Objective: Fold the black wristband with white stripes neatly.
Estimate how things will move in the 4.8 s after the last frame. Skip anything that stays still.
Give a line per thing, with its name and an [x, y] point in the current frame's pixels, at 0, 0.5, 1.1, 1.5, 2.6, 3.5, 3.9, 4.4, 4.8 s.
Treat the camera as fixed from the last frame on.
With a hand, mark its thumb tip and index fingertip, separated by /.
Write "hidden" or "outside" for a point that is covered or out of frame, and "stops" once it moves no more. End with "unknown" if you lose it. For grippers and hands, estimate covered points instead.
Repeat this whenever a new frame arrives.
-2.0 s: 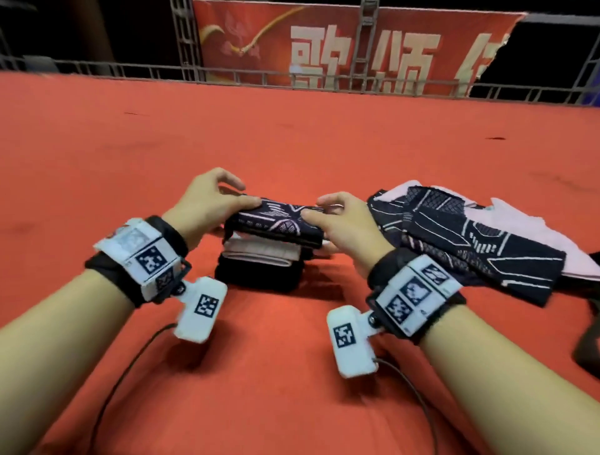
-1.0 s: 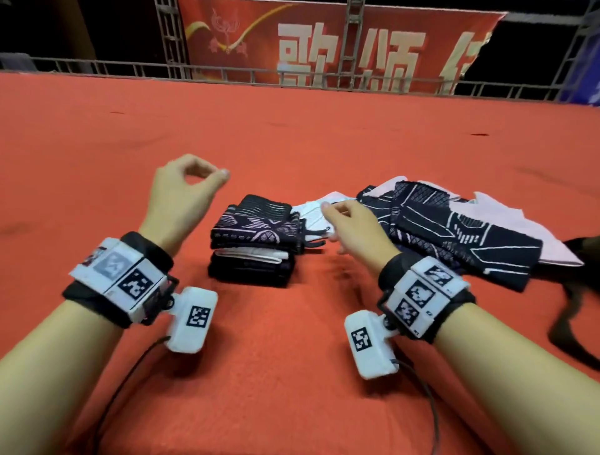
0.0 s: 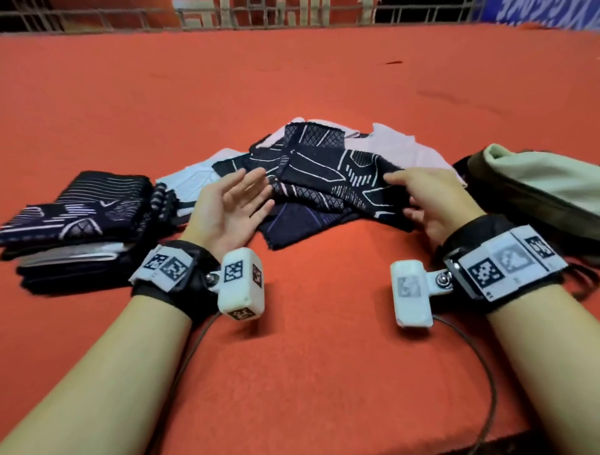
black wristband with white stripes: [352, 178] [268, 202] [298, 233] [295, 238] [298, 252] [295, 225] [294, 232] [300, 240] [294, 223]
left hand: [249, 174]/[267, 175] [258, 166]/[295, 195] [287, 208]/[282, 202] [274, 209]/[279, 192] [283, 210]/[287, 198] [277, 216]/[287, 195] [270, 181]/[286, 199] [275, 185]/[287, 194] [271, 213]/[280, 173]
right hand: [384, 177]/[388, 179] [292, 178]/[268, 198] [325, 173]/[297, 190] [322, 208]/[307, 199] [331, 210]/[314, 194] [310, 217]/[306, 198] [307, 216]/[303, 200] [319, 189]/[307, 193] [309, 220]/[308, 180]

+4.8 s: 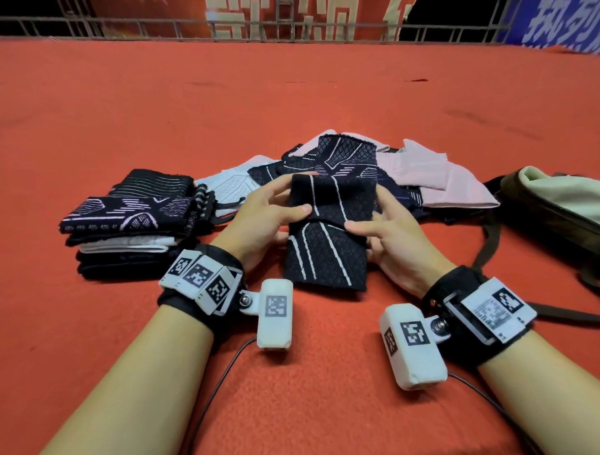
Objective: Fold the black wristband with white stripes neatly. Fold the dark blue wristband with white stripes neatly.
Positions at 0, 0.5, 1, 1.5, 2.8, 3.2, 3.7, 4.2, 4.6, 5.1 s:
black wristband with white stripes: [329, 230] [336, 222] [333, 233] [324, 228] outside outside outside outside [4, 353] [4, 353]
dark mesh wristband with pale pink stripes: [347, 159] [347, 159] [347, 159] [347, 159] [347, 159] [347, 159] [347, 159] [347, 159] [347, 159] [346, 176]
left hand: [308, 218]/[320, 182] [311, 225]/[318, 200] [319, 201]/[328, 214] [314, 202]/[317, 197] [69, 252]/[33, 236] [98, 285]/[79, 277] [106, 293]/[113, 282] [111, 327]/[154, 300] [217, 195]/[249, 188] [325, 232]/[330, 191]
right hand: [344, 228]/[345, 190] [350, 225]/[350, 193] [361, 227]/[344, 202] [332, 222]/[327, 216] [137, 253]/[163, 246] [148, 277]/[178, 275] [155, 293]/[179, 286] [135, 307]/[142, 298] [240, 213]/[248, 210] [353, 217]/[342, 198]

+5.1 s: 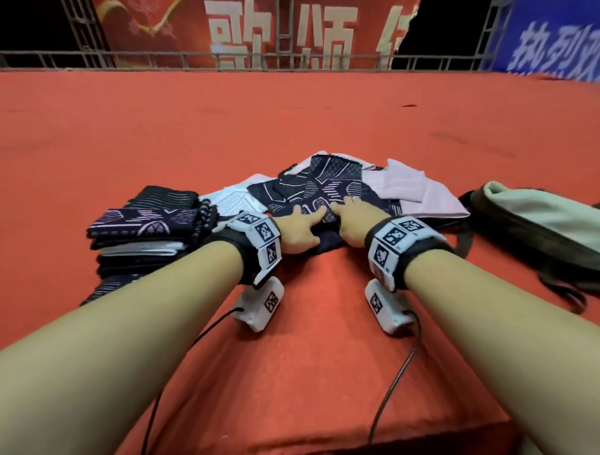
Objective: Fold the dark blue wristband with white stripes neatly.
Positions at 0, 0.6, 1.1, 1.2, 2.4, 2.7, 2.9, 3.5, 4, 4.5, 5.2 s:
dark mesh wristband with pale pink stripes: [330, 190] [289, 298] [295, 289] [294, 289] [291, 310] [290, 308] [289, 308] [290, 309] [288, 312] [289, 312] [290, 306]
left hand: [315, 240]/[320, 205] [304, 294]/[293, 300] [299, 274]/[287, 216] [298, 274]/[292, 219] [281, 295]/[297, 259] [277, 300]/[291, 270] [279, 299]/[293, 271] [274, 296]/[290, 281] [276, 299]/[291, 263] [286, 292]/[290, 273] [271, 278]/[287, 256]
right hand: [340, 227]/[331, 211] [291, 248]/[300, 261] [309, 261]/[308, 228] [312, 255]/[303, 224] [309, 312]/[298, 263] [302, 310]/[305, 259] [302, 311]/[305, 261] [300, 314]/[303, 262] [305, 315]/[302, 268] [302, 315]/[301, 267] [307, 269]/[308, 263]

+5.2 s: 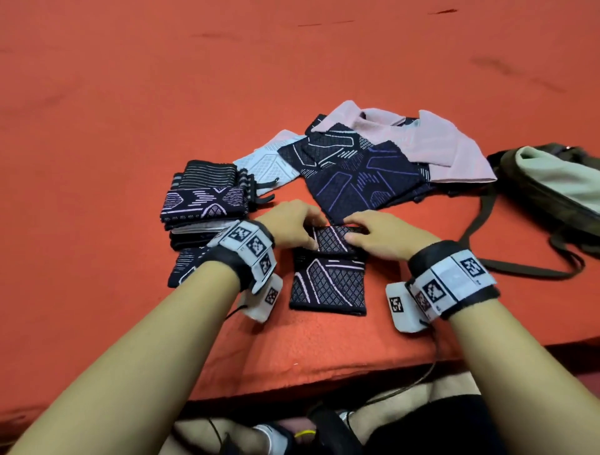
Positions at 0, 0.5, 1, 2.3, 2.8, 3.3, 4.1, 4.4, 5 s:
dark mesh wristband with pale pink stripes: [330, 268] [331, 269] [330, 272] [319, 280] [279, 267] [196, 253] [204, 258] [211, 250] [211, 250]
left hand: [314, 246]/[325, 225] [314, 253]/[318, 225] [322, 236]/[319, 239] [307, 284]/[310, 244] [276, 270]/[270, 232] [190, 247]/[181, 248] [206, 259]/[214, 245] [210, 237]/[216, 232] [329, 197]/[320, 188]
right hand: [344, 238]/[343, 230] [351, 260]/[344, 228] [356, 260]/[347, 241] [334, 287]/[342, 242] [318, 251]/[305, 243] [237, 251]/[255, 233] [233, 264]/[236, 249] [256, 246]/[255, 236] [372, 208]/[368, 207]

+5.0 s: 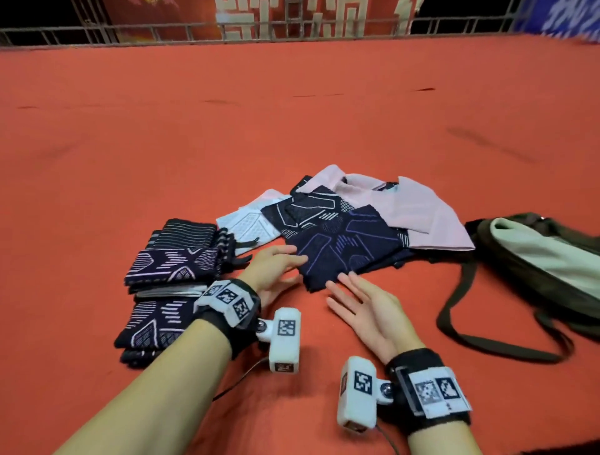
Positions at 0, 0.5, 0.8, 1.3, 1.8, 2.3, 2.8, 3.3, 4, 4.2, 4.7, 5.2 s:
navy wristband with purple stripes: [345, 244] [342, 246] [331, 297] [336, 320] [304, 310] [301, 316] [303, 329] [303, 330] [302, 331] [303, 331] [299, 330] [310, 323]
left hand: [306, 261]/[298, 251] [304, 263]/[298, 261] [285, 253]/[268, 257] [314, 300]/[317, 295] [281, 288]/[279, 281] [261, 286]/[273, 278] [280, 312]/[278, 284] [282, 298]/[285, 286] [286, 330]/[294, 284] [286, 329]/[293, 282] [273, 326]/[282, 287] [277, 319]/[282, 303]
right hand: [347, 276]/[345, 273] [337, 263]/[335, 274] [343, 299]/[342, 296] [350, 315]/[347, 303] [323, 284]/[323, 284] [334, 297]/[321, 286] [319, 305]/[325, 278] [318, 318]/[321, 280] [320, 316]/[323, 274] [326, 330]/[325, 275] [325, 328]/[313, 293] [338, 311]/[327, 296]

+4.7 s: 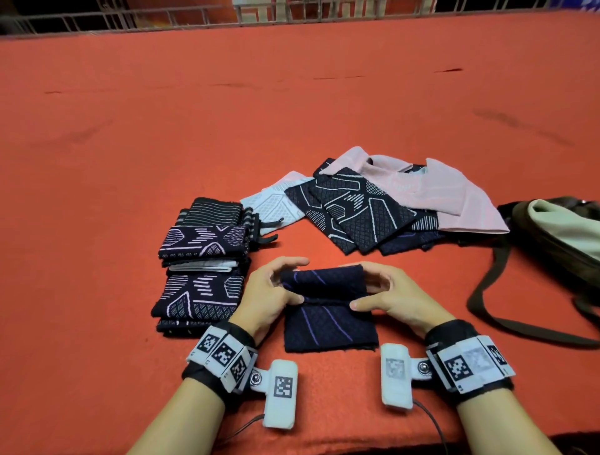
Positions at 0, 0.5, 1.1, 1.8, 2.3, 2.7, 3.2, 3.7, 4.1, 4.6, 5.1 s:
navy wristband with purple stripes: [328, 307] [340, 300] [339, 307] [254, 276] [187, 293] [194, 295] [200, 289] stops
black wristband with white lines and tag: [362, 208] [362, 208] [362, 208] [362, 208] [362, 208] [362, 208] [362, 208] [334, 237] [331, 262] [335, 269] [336, 276]
left hand: [300, 303]/[310, 265] [305, 296]/[310, 280] [326, 304]/[326, 277] [245, 254]/[224, 235] [184, 275]/[159, 285] [180, 254]/[160, 261] [359, 223]/[358, 222] [318, 240]/[311, 234] [314, 253]/[315, 254] [303, 256]/[313, 246] [303, 258]/[313, 245]
right hand: [353, 307]/[340, 271] [366, 291]/[356, 275] [351, 310]/[346, 278] [281, 274]/[287, 247] [217, 280]/[249, 259] [234, 273]/[253, 276] [368, 243]/[391, 234] [414, 222]/[402, 231] [360, 235]/[372, 235] [363, 260]/[360, 247] [364, 258]/[358, 246]

